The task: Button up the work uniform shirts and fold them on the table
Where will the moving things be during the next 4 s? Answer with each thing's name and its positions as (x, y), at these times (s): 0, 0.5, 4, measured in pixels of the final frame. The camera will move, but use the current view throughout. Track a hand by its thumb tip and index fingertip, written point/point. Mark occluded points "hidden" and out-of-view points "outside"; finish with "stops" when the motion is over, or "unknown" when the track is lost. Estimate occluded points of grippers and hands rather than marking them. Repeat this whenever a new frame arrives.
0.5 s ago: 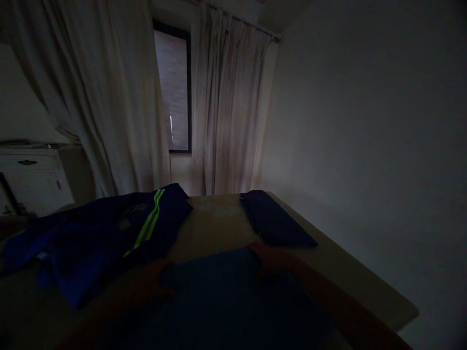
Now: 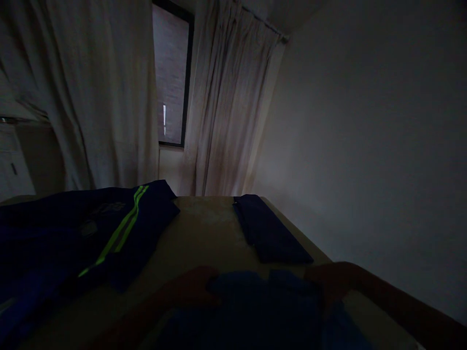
light blue work shirt: (259, 316) (268, 220) (285, 247)
navy work shirt with neon stripes: (73, 241) (73, 241) (185, 278)
left hand: (218, 301)/(222, 284) (221, 244)/(225, 242) (104, 245)/(110, 241)
right hand: (320, 310)/(319, 303) (238, 221)/(235, 208) (233, 169)/(232, 154)

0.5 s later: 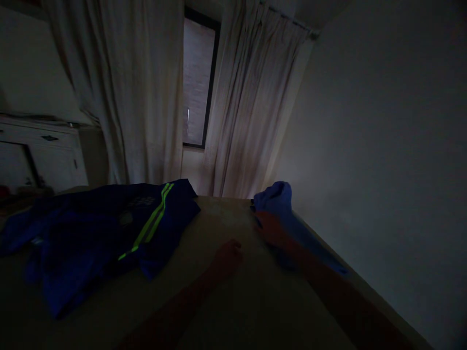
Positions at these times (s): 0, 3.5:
light blue work shirt: (293, 228) (313, 262)
navy work shirt with neon stripes: (109, 231) (205, 278)
left hand: (240, 248)/(244, 246) (138, 236)/(142, 233)
right hand: (258, 226)/(254, 212) (257, 172)/(255, 157)

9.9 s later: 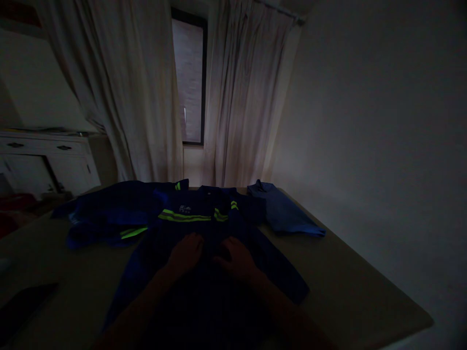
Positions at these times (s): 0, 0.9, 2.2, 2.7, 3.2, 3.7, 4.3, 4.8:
left hand: (200, 245)/(203, 245) (206, 258)/(212, 256) (206, 250)/(208, 257) (206, 251)/(207, 254) (208, 257)/(209, 255) (209, 254)/(210, 256) (208, 253)/(209, 251) (212, 259)/(208, 254)
right hand: (214, 260)/(218, 250) (211, 257)/(213, 256) (208, 264)/(209, 257) (217, 249)/(212, 255) (219, 258)/(215, 251) (224, 260)/(216, 258) (223, 263)/(220, 256) (222, 255)/(227, 246)

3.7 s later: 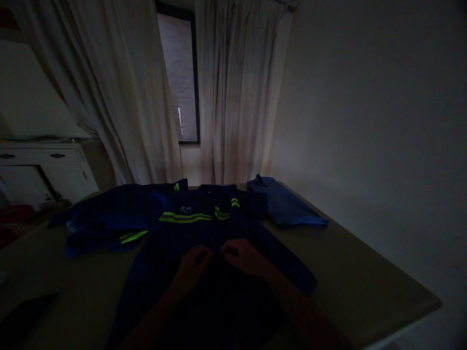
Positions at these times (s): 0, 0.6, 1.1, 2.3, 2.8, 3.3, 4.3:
left hand: (212, 252)/(213, 254) (210, 252)/(212, 249) (216, 258)/(211, 253) (212, 252)/(213, 256) (213, 251)/(209, 260) (213, 252)/(206, 263) (212, 259)/(215, 263)
right hand: (227, 257)/(219, 256) (227, 260)/(223, 254) (225, 253)/(230, 244) (215, 269)/(207, 264) (214, 263)/(214, 263) (216, 259)/(216, 260) (219, 256)/(222, 254)

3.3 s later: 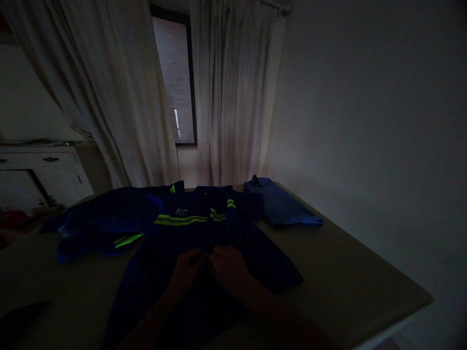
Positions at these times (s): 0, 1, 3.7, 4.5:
navy work shirt with neon stripes: (201, 264) (202, 265) (196, 282) (203, 272)
left hand: (208, 254)/(202, 266) (207, 261)/(210, 266) (181, 284)/(183, 287) (206, 242)/(207, 245)
right hand: (211, 261)/(212, 263) (214, 258)/(217, 256) (220, 263)/(214, 260) (210, 246)/(208, 243)

